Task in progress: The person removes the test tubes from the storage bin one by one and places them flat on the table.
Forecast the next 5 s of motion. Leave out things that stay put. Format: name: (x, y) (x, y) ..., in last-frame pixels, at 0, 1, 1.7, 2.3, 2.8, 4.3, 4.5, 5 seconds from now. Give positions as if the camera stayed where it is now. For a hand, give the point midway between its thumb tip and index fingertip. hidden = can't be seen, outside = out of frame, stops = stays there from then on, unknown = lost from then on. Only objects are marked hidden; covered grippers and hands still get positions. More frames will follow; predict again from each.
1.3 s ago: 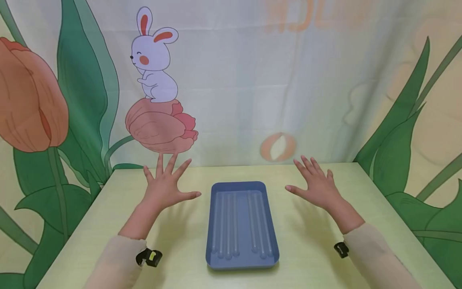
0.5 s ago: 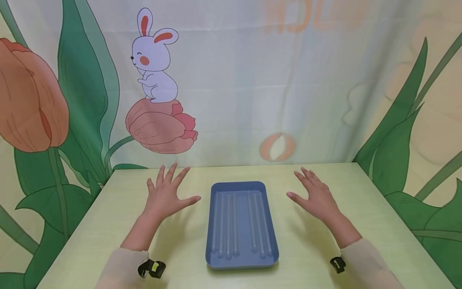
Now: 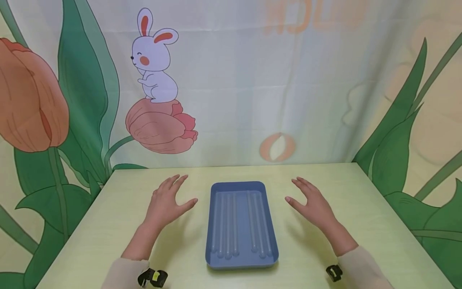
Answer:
clear test tube: (251, 222) (251, 222) (251, 222) (251, 222) (251, 222) (250, 221) (248, 221) (242, 221)
left hand: (190, 182) (190, 196) (195, 205) (199, 209) (202, 213) (206, 221) stops
right hand: (279, 184) (267, 191) (256, 193) (251, 197) (249, 195) (243, 201) (242, 201) (237, 200)

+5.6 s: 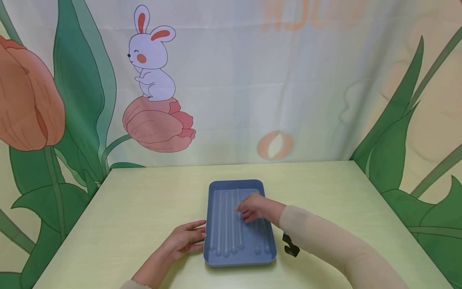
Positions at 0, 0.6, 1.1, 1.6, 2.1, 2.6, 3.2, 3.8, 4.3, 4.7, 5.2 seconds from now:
clear test tube: (239, 219) (239, 218) (239, 217) (239, 217) (240, 214) (241, 210) (243, 206) (249, 203) (258, 205) (264, 206) (269, 208)
right hand: (232, 202) (233, 203) (232, 203) (233, 203) (234, 200) (235, 196) (237, 192) (241, 189) (248, 189) (253, 191) (260, 193)

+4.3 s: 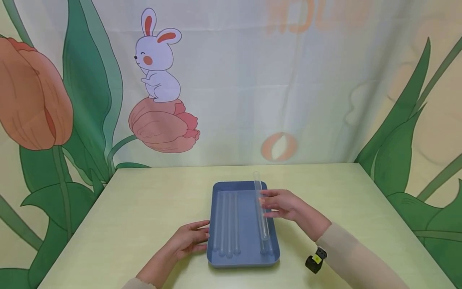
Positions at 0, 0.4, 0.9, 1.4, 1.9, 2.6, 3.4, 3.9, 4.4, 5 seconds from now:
clear test tube: (261, 206) (268, 208) (273, 209) (278, 210) (281, 213) (284, 222) stops
right hand: (251, 190) (257, 192) (263, 195) (267, 195) (271, 198) (273, 204) stops

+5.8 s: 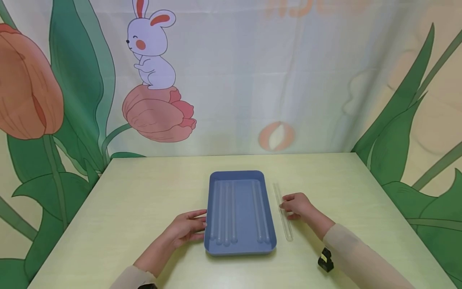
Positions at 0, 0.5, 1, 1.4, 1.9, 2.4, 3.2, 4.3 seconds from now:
right hand: (271, 196) (272, 196) (269, 188) (265, 185) (260, 182) (256, 182) (248, 184) (243, 187)

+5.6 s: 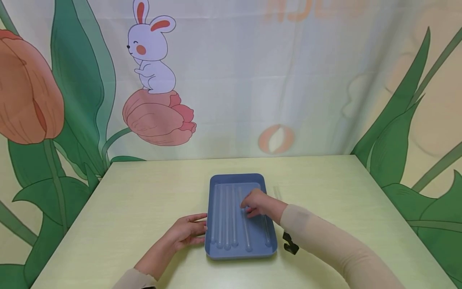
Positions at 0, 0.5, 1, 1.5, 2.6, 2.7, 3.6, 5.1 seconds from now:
clear test tube: (245, 218) (241, 218) (240, 218) (241, 218) (241, 209) (242, 208) (259, 199) (293, 204)
right hand: (236, 198) (233, 199) (233, 200) (234, 200) (236, 190) (236, 189) (250, 181) (277, 186)

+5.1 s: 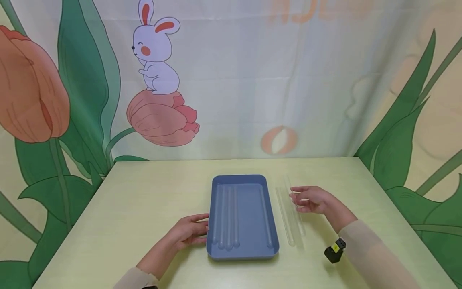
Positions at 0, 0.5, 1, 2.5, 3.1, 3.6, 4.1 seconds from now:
clear test tube: (295, 206) (296, 211) (294, 215) stops
right hand: (279, 188) (281, 193) (280, 195) (281, 189) (276, 178) (264, 177) (253, 184)

